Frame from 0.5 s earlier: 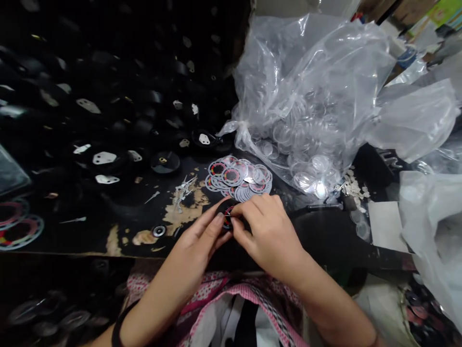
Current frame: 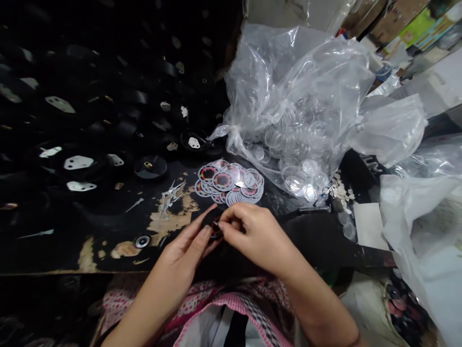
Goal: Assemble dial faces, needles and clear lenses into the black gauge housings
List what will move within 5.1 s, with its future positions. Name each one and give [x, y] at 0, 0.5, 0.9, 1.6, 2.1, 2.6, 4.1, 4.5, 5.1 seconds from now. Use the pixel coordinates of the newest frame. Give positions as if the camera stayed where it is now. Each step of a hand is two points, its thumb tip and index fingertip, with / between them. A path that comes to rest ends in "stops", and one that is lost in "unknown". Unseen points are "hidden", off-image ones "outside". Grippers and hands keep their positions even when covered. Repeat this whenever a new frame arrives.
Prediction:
clear round lens: hidden [249, 186] [215, 234] hidden hidden hidden hidden hidden hidden
black gauge housing: [150, 167] [150, 167] [150, 167] [150, 167] [150, 170] [173, 223] [203, 221] [185, 220] [149, 218]
printed dial face: hidden hidden hidden hidden [230, 181] [230, 182] [204, 226] [185, 224] [148, 218]
left hand: [213, 221]/[216, 209] [200, 212]/[215, 211] [219, 233]/[221, 210] [98, 266]/[96, 226] [162, 180]/[153, 149] [157, 209]/[185, 206] [208, 227]/[212, 208] unknown
right hand: [226, 213]/[225, 218] [250, 189]/[242, 176] [222, 207]/[217, 218] [165, 242]/[167, 251] [221, 191]/[223, 180] [237, 179]/[233, 182] [210, 220]/[221, 213] [180, 210]/[177, 210] [185, 212]/[188, 214]

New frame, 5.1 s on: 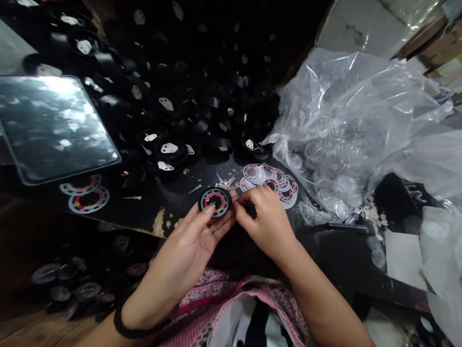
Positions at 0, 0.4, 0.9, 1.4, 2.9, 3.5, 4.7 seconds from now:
black gauge housing: [215, 202] [246, 204] [252, 210] [251, 218] [271, 221] [268, 224] [264, 214]
printed dial face: [215, 202] [245, 206] [251, 214] [249, 224] hidden [263, 224] [262, 216]
silver gauge needle: hidden [249, 210] [254, 218] [249, 226] hidden [262, 223] [262, 216]
left hand: [215, 202]/[222, 196] [245, 205]/[242, 192] [253, 218]/[250, 206] [251, 227]/[245, 215] [274, 223]/[276, 222] [257, 217]/[263, 215] [256, 211]/[256, 202]
right hand: [237, 203]/[238, 206] [254, 210]/[253, 216] [260, 217]/[258, 225] [250, 226]/[258, 243] [278, 229]/[272, 243] [364, 225]/[353, 221] [296, 161]/[297, 150]

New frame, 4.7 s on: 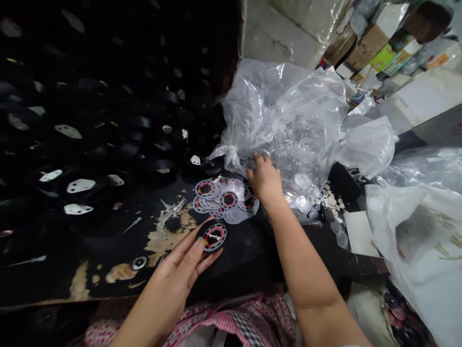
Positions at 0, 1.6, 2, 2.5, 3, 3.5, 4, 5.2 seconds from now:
black gauge housing: [81, 187] [75, 188] [102, 229] [162, 245] [180, 234] [192, 239] [129, 266] outside
black gauge housing: [114, 182] hidden [126, 185] stops
printed dial face: hidden hidden hidden [225, 207] [191, 238] [192, 243] [124, 268] outside
left hand: [203, 235]/[209, 223] outside [57, 243]/[102, 228] [140, 237]/[165, 222] [158, 235]/[173, 217] [180, 247]/[187, 226] [129, 267]/[131, 251] outside
right hand: [251, 168]/[251, 157] [111, 207]/[82, 189] [114, 234]/[87, 206] [221, 208]/[216, 202] [199, 226]/[194, 227] [193, 231]/[204, 231] [171, 242]/[169, 245] [171, 230]/[173, 232]

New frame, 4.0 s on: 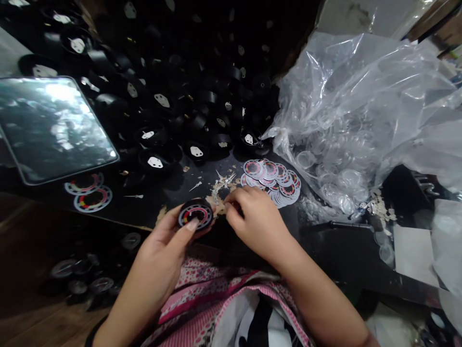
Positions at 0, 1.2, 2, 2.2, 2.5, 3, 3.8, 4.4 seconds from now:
black gauge housing: [196, 217] [123, 220] [163, 208] [184, 200] [238, 198] [247, 203] [248, 206] [272, 217]
printed dial face: [196, 217] [123, 219] [163, 208] [184, 201] [239, 200] [250, 206] [248, 206] [272, 216]
silver gauge needle: hidden hidden hidden hidden [243, 205] [251, 210] [249, 206] [270, 215]
left hand: [200, 217]/[199, 206] [130, 217]/[132, 210] [162, 206]/[172, 195] [181, 198]/[189, 184] [242, 199]/[239, 187] [252, 211]/[249, 198] [249, 209]/[251, 203] [268, 211]/[275, 212]
right hand: [227, 207]/[225, 210] [226, 198]/[226, 199] [200, 207]/[206, 207] [220, 204]/[224, 211] [247, 205]/[246, 212] [257, 208]/[256, 217] [365, 210]/[351, 217] [295, 209]/[284, 219]

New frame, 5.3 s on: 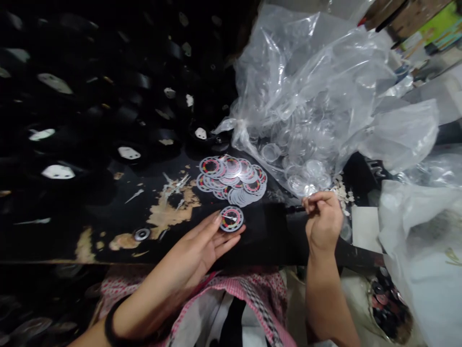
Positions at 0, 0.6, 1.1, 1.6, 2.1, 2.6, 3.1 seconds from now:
dark metal pressing tool: [297, 207] [312, 210] [312, 210] [312, 210] [312, 210] [312, 210] [331, 212]
black gauge housing: [231, 220] [218, 215] [212, 213] [210, 204] [206, 224] hidden hidden
printed dial face: [231, 219] [220, 216] [215, 217] [210, 204] hidden hidden hidden
silver gauge needle: [230, 219] [219, 217] [216, 213] [210, 204] hidden hidden hidden
clear round lens: hidden hidden hidden [248, 170] [206, 227] hidden hidden
left hand: [222, 214]/[230, 215] [215, 212]/[220, 201] [210, 215]/[211, 197] [195, 199]/[211, 197] [215, 228]/[219, 204] unknown
right hand: [316, 201]/[312, 203] [224, 219]/[223, 220] [225, 201]/[224, 209] [252, 169]/[245, 156] [214, 187]/[218, 212] [224, 229]/[232, 225] [321, 208]/[319, 201]

